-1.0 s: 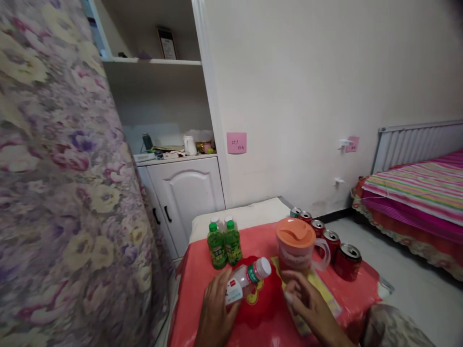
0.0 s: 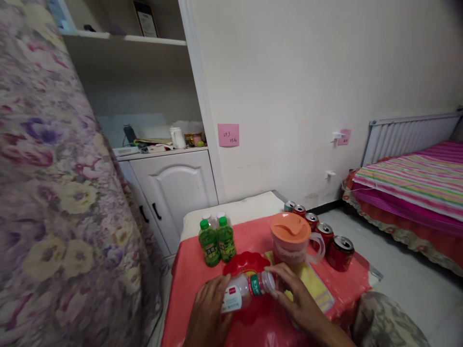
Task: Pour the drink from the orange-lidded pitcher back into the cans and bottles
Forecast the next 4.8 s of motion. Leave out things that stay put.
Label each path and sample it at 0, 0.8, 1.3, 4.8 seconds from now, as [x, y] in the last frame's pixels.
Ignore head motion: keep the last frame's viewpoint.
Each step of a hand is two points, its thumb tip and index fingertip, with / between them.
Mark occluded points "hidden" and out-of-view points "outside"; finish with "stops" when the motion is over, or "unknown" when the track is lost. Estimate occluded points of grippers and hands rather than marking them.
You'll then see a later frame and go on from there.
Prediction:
clear plastic bottle with green neck label: [242, 291] [243, 289] [241, 285] [239, 271]
white bottle cap: [270, 281] [275, 283] [283, 283] hidden
left hand: [224, 306]/[231, 280] [228, 302]/[232, 277] [230, 300]/[229, 277] [246, 281]/[233, 258]
right hand: [273, 293]/[265, 276] [272, 292]/[265, 277] [284, 286]/[279, 273] unknown

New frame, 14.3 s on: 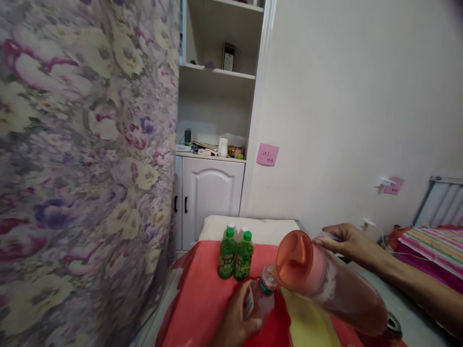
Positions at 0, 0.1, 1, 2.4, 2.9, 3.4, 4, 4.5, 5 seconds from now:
clear plastic bottle with green neck label: [260, 298] [261, 298] [261, 298] [260, 298] [259, 298] [259, 298] [258, 292] stops
orange-lidded pitcher: [329, 281] [329, 282] [329, 280] [328, 281] [327, 282] [321, 284] [320, 292] [321, 285] [322, 280]
right hand: [313, 239]/[331, 252] [313, 239]/[331, 252] [313, 239]/[332, 252] [311, 240]/[325, 253] [310, 241]/[327, 253] [316, 242]/[335, 257] [338, 256]/[353, 279] unknown

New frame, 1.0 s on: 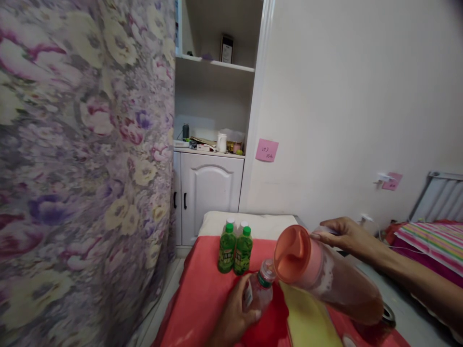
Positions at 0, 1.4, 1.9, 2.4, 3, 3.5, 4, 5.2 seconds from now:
white bottle cap: [348, 341] [348, 341] [348, 341] [348, 341] [348, 341] [348, 341] [348, 341] outside
orange-lidded pitcher: [327, 274] [326, 275] [325, 275] [319, 278] [317, 285] [318, 278] [319, 274] [314, 290]
right hand: [311, 233]/[330, 246] [310, 235]/[322, 247] [309, 235]/[325, 247] [314, 236]/[333, 251] [335, 250]/[349, 272] unknown

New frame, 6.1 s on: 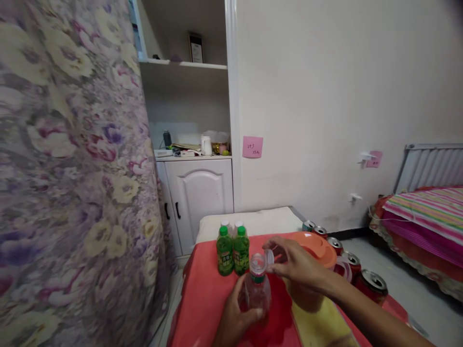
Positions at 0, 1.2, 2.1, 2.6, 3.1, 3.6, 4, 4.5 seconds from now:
white bottle cap: [268, 259] [259, 263] [258, 259] [258, 264] [262, 261] [259, 263] stops
left hand: [264, 313]/[255, 274] [262, 319]/[257, 277] [263, 320]/[258, 280] [263, 331]/[260, 284] stops
right hand: [270, 271]/[264, 253] [264, 268]/[252, 270] [264, 268]/[255, 266] [268, 264]/[249, 274] [272, 269]/[253, 266] [265, 269]/[253, 272] [263, 276]/[260, 266] [268, 270]/[249, 261]

